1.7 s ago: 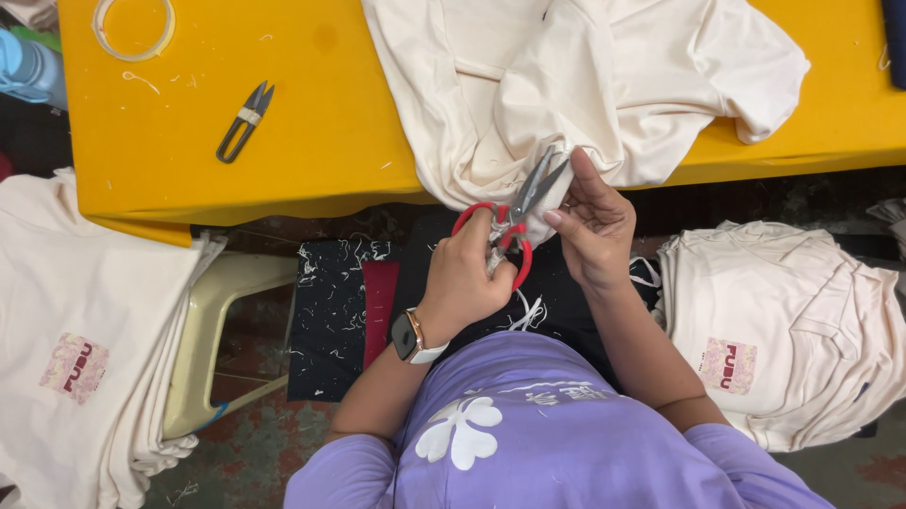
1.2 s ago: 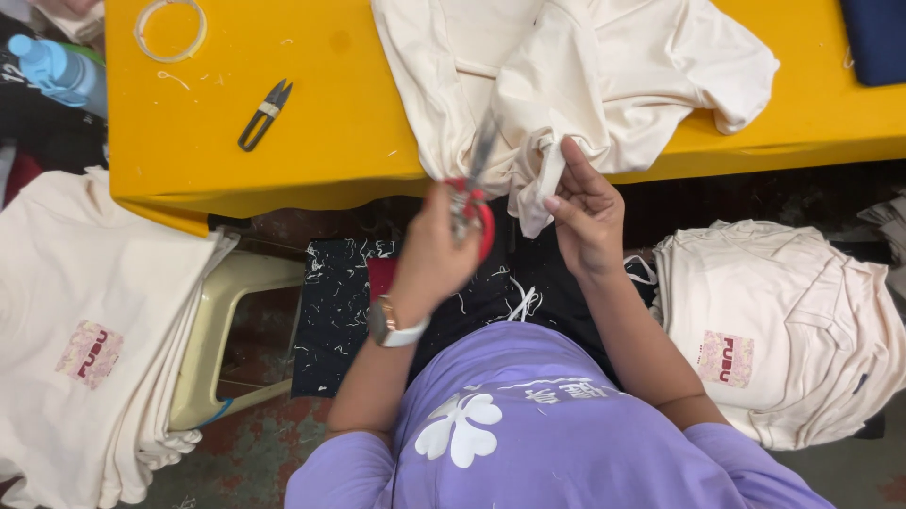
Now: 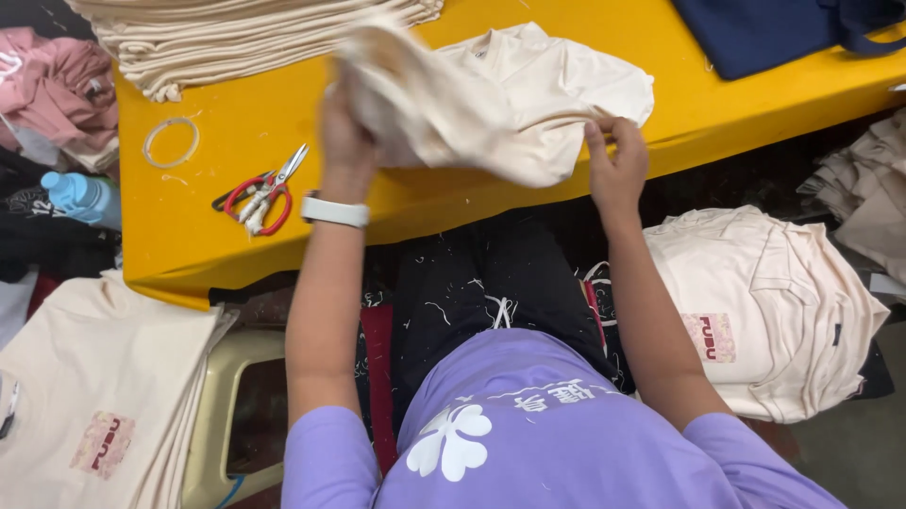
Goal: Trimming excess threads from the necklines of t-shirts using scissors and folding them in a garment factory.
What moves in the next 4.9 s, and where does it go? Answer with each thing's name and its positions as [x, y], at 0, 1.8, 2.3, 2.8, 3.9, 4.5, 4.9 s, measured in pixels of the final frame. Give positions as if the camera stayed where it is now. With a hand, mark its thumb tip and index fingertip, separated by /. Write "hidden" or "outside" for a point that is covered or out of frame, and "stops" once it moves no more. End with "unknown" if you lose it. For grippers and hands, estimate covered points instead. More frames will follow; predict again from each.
cream t-shirt: [488, 102] [289, 208] [283, 264] hidden [469, 74] [472, 94] [459, 71]
left hand: [434, 128]/[437, 129] [153, 130]/[128, 120] unknown
right hand: [588, 123]/[592, 129] [455, 258]/[458, 256] [541, 209]/[534, 204] unknown

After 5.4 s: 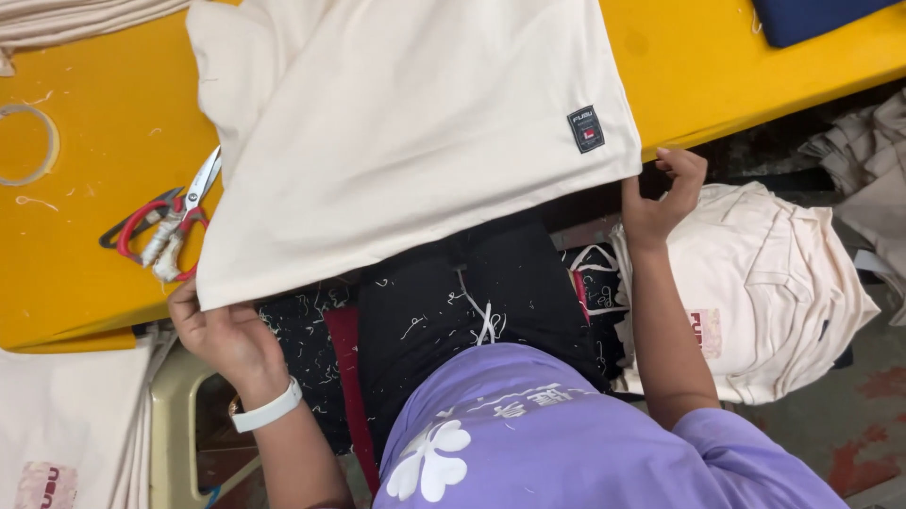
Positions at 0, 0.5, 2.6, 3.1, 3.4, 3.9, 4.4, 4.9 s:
red-handled scissors: [180, 219] [180, 219] [180, 219] [180, 219] [180, 219] [162, 212] [398, 223] [434, 183]
cream t-shirt: [418, 120] [424, 110] [470, 116] [457, 132] [484, 78] [422, 96] [420, 97] [424, 89]
left hand: [217, 281]/[198, 285] [145, 261]/[136, 231] [308, 265]/[256, 236] [223, 269]/[197, 244] [133, 153]/[82, 129] [182, 255]/[153, 240] [456, 233]/[432, 216] [484, 196]/[457, 183]
right hand: [637, 155]/[663, 152] [713, 143]/[698, 124] unknown

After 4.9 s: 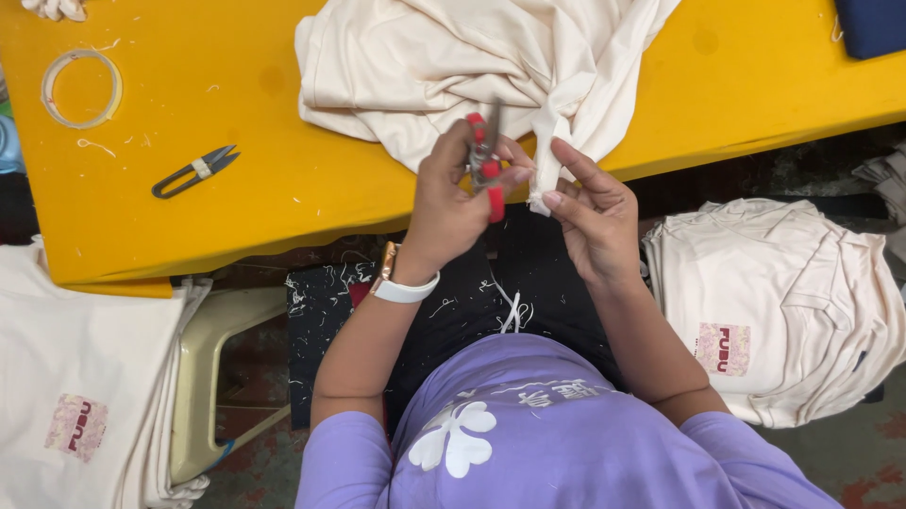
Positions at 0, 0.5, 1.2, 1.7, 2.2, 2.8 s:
red-handled scissors: [487, 158] [511, 165] [444, 147] [490, 217] [504, 217] [484, 204]
left hand: [537, 177]/[512, 160] [535, 191]/[513, 169] [493, 173]/[485, 156] [478, 255]/[481, 213] [486, 257]/[497, 208] [493, 240]/[491, 201]
right hand: [544, 199]/[557, 149] [539, 200]/[551, 152] [548, 198]/[556, 146] [560, 191]/[590, 128] [554, 195]/[593, 127] [547, 194]/[587, 131]

